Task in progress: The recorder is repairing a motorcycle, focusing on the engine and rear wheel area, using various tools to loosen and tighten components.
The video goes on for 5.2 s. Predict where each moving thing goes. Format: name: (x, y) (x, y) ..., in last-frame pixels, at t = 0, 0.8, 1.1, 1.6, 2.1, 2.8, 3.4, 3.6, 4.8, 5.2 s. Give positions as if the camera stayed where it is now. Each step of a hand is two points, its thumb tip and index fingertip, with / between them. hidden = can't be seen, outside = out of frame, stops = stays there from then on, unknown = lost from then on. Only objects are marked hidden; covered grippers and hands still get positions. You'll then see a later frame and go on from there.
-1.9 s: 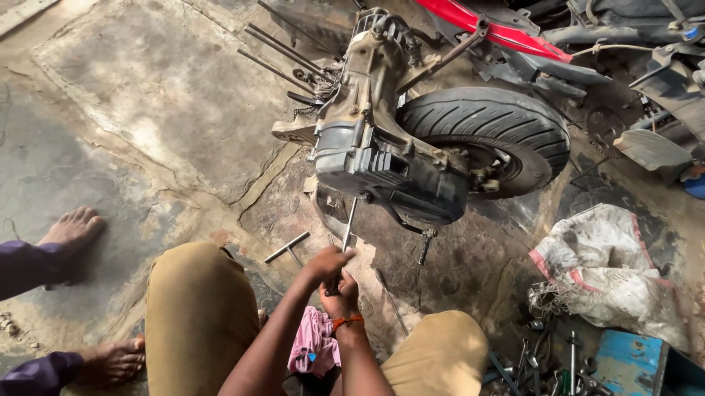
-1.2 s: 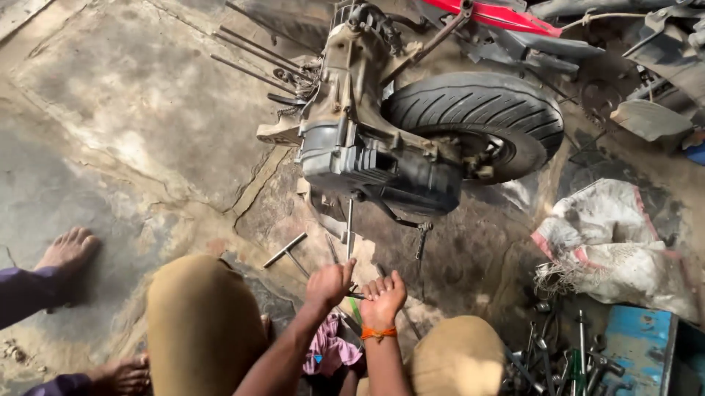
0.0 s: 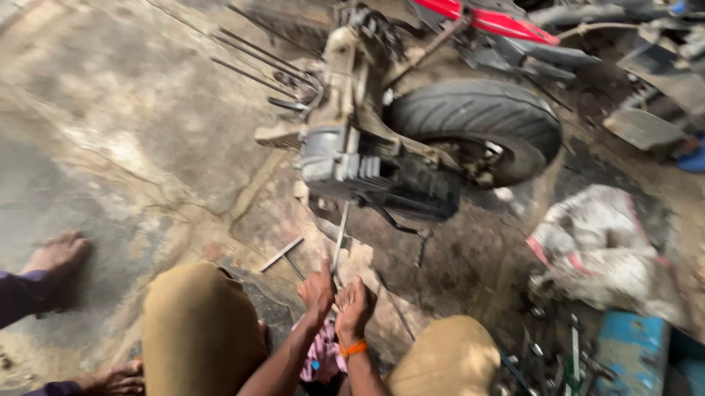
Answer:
scooter engine with rear wheel: (391, 140) (391, 140) (391, 140) (391, 140) (389, 156) (400, 160) (398, 146) (398, 147) (404, 140) (404, 140)
left hand: (323, 258)/(329, 286) (334, 272)/(349, 273) (342, 254)/(353, 265) (338, 240)/(346, 250) (368, 183)/(343, 129) (379, 178)/(359, 131) (378, 174)/(360, 126) (376, 176)/(361, 128) (352, 288)/(344, 260) (306, 285)/(333, 278)
right hand: (360, 277)/(354, 299) (313, 297)/(320, 287) (337, 278)/(337, 270) (347, 272)/(339, 263) (339, 276)/(338, 266) (363, 275)/(345, 270) (356, 274)/(348, 273) (346, 277)/(343, 263) (315, 292)/(319, 291) (333, 307)/(338, 302)

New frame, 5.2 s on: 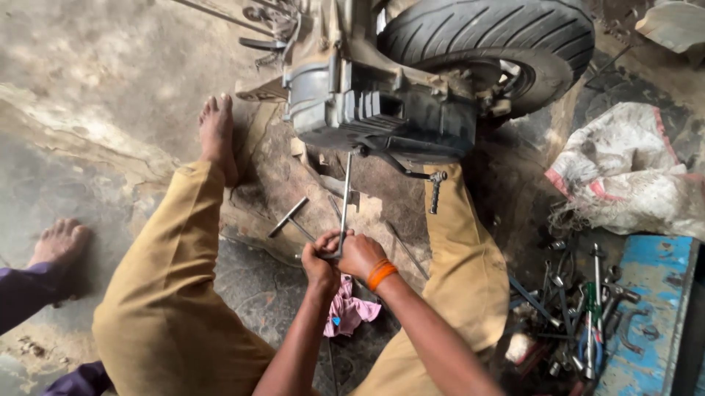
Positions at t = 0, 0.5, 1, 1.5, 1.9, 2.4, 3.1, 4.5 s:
left hand: (311, 240)/(338, 228) (340, 244)/(339, 246) (348, 224)/(335, 243) (331, 229)/(347, 243) (331, 218)/(340, 235) (358, 226)/(331, 198) (344, 245)/(332, 253) (345, 242)/(338, 232)
right hand: (342, 258)/(346, 252) (395, 212)/(381, 225) (389, 215)/(386, 240) (294, 232)/(299, 256) (343, 223)/(344, 228) (365, 230)/(357, 236) (378, 232)/(376, 248) (412, 221)/(395, 249)

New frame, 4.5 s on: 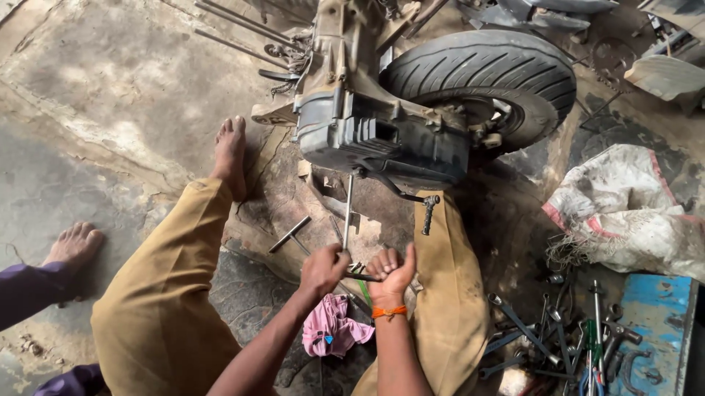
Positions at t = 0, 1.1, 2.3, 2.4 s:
long steel T-handle socket wrench: (347, 225) (353, 224) (347, 259) (347, 258)
scooter engine with rear wheel: (394, 107) (394, 107) (402, 102) (403, 92)
left hand: (348, 259)/(343, 250) (350, 234)/(349, 262) (408, 128)/(377, 106) (410, 115)/(378, 90)
right hand: (413, 243)/(396, 268) (376, 245)/(370, 251) (330, 282)/(337, 287) (331, 284)/(338, 286)

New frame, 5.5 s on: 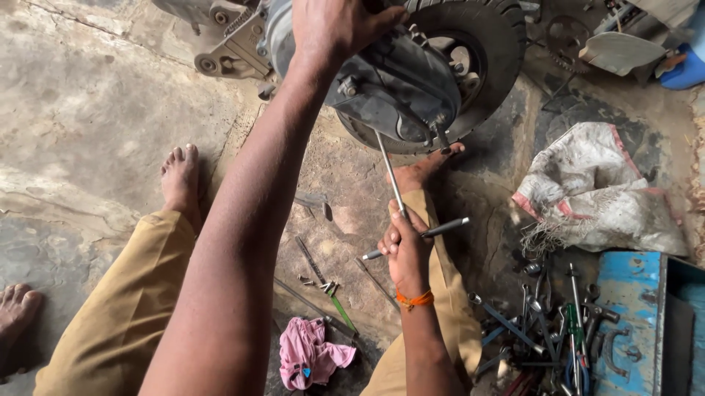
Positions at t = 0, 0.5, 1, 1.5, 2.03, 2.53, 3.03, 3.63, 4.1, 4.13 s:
long steel T-handle socket wrench: (395, 189) (387, 220) (376, 242) (376, 246) (367, 238) (364, 232) (365, 239) (367, 257) (361, 262) (362, 262)
scooter engine with rear wheel: (394, 49) (380, 76) (367, 106) (366, 118) (348, 125) stops
left hand: (401, 16)/(374, 11) (385, 84)/(344, 29) (370, 147)/(334, 99) (370, 170)/(334, 126) (422, 301)/(405, 260) (415, 278)/(402, 276) (408, 266)/(397, 269) (350, 277)/(343, 287) (352, 273)/(369, 287) (353, 273)/(369, 288)
right hand: (396, 213)/(390, 203) (383, 245)/(380, 229) (370, 266)/(369, 250) (366, 267)/(368, 253) (392, 263)/(365, 251) (358, 298)/(333, 293) (354, 271)/(341, 276) (376, 302)/(375, 297) (365, 266)/(363, 277) (364, 266)/(361, 278)

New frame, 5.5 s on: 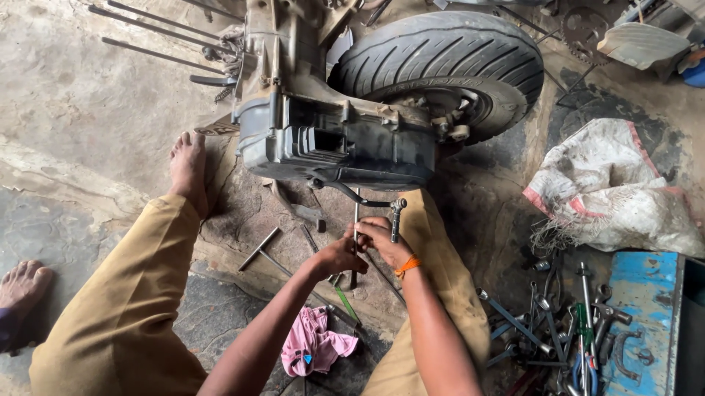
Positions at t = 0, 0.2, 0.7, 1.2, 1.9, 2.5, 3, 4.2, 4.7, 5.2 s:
long steel T-handle socket wrench: (356, 231) (357, 233) (356, 234) (352, 240) (358, 242) (352, 249) (330, 264) (319, 265) (318, 269) (315, 272)
left hand: (365, 267)/(368, 233) (362, 267)/(357, 266) (370, 251)/(366, 249) (368, 240)/(368, 239) (371, 236)/(371, 237) (362, 243)/(365, 248) (342, 267)/(345, 272) (330, 265)/(334, 271) (328, 268)/(331, 274) (326, 269)/(330, 274)
right hand: (357, 224)/(351, 229) (350, 224)/(359, 223) (354, 216)/(352, 220) (353, 215)/(352, 217) (361, 209)/(356, 213) (375, 185)/(374, 184) (370, 188)/(369, 186) (376, 183)/(373, 183) (380, 177)/(372, 170) (380, 189)/(377, 187)

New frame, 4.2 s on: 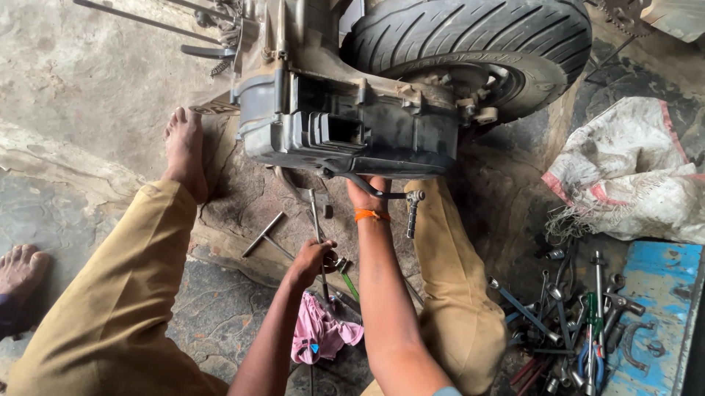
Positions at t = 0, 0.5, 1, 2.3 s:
left hand: (330, 241)/(335, 248) (329, 245)/(332, 250) (326, 246)/(330, 250) (335, 214)/(321, 213)
right hand: (379, 156)/(376, 156) (383, 150)/(374, 142) (383, 163)/(379, 161) (394, 279)/(350, 276)

